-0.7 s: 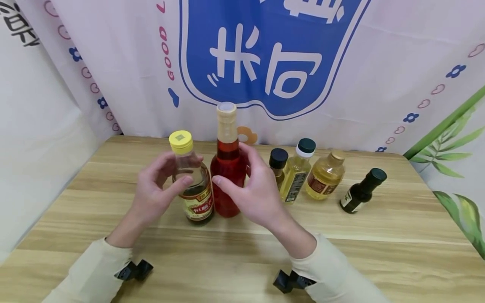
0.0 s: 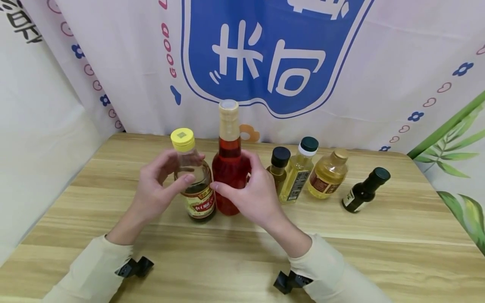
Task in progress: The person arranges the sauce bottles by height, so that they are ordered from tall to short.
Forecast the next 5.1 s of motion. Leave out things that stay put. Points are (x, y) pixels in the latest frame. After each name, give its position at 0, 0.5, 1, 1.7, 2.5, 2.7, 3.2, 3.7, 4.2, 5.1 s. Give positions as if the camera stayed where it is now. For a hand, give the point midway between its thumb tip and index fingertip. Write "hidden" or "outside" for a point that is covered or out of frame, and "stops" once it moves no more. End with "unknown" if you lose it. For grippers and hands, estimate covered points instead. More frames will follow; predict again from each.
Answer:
tall red glass bottle with cream foil neck: (230, 167) (231, 167) (230, 167) (230, 167) (229, 167) (228, 166) (230, 154) (227, 145) (223, 130) (225, 118)
right hand: (218, 166) (220, 167) (220, 168) (219, 168) (218, 167) (217, 166) (219, 157) (217, 145) (212, 130) (217, 117)

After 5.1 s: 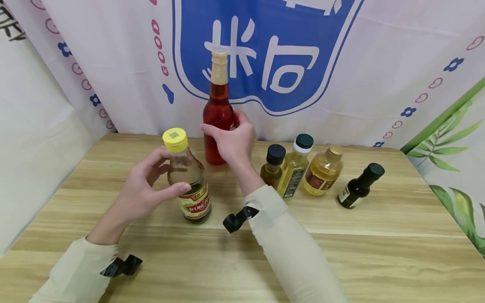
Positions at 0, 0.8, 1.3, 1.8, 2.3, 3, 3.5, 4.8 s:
right hand: (210, 115) (205, 117) (206, 116) (207, 116) (208, 116) (207, 112) (220, 86) (290, 161)

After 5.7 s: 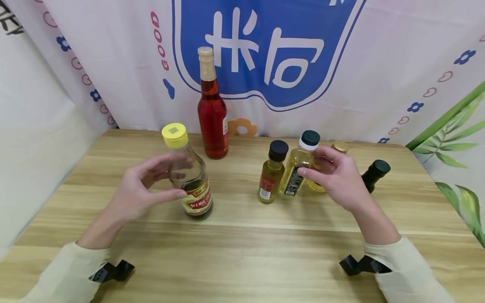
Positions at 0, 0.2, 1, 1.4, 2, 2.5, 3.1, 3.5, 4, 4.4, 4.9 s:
yellow-capped bottle of dark sauce: (188, 173) (188, 173) (189, 174) (191, 171) (209, 153) (225, 134) (238, 126) (244, 124) stops
left hand: (180, 174) (179, 175) (180, 175) (183, 172) (201, 151) (218, 132) (230, 123) (237, 120) stops

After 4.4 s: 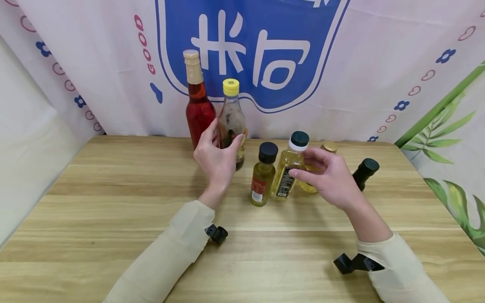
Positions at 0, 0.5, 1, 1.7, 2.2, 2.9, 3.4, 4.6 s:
left hand: (223, 125) (223, 123) (222, 123) (222, 123) (221, 123) (230, 133) (256, 163) (257, 169)

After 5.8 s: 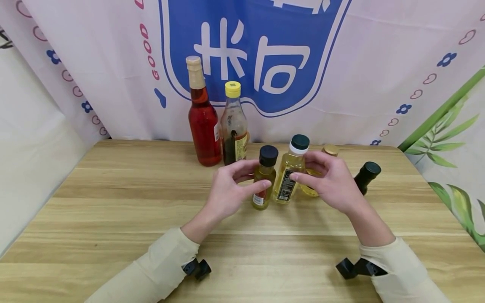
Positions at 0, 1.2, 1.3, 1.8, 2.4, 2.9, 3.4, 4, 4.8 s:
square oil bottle with green cap and white collar: (291, 170) (294, 164) (294, 161) (285, 140) (269, 130) (262, 133) stops
right hand: (286, 166) (290, 159) (289, 157) (278, 135) (263, 124) (255, 128) stops

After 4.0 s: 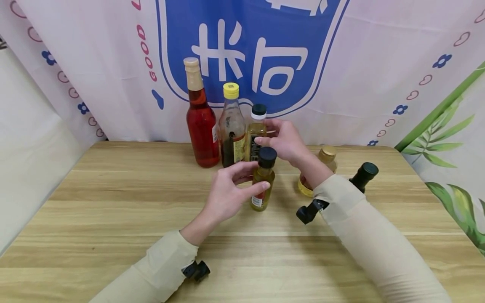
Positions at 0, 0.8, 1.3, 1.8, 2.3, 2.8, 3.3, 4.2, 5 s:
right hand: (251, 131) (251, 132) (250, 131) (258, 124) (303, 123) (353, 149) (356, 168) (355, 177) (354, 178)

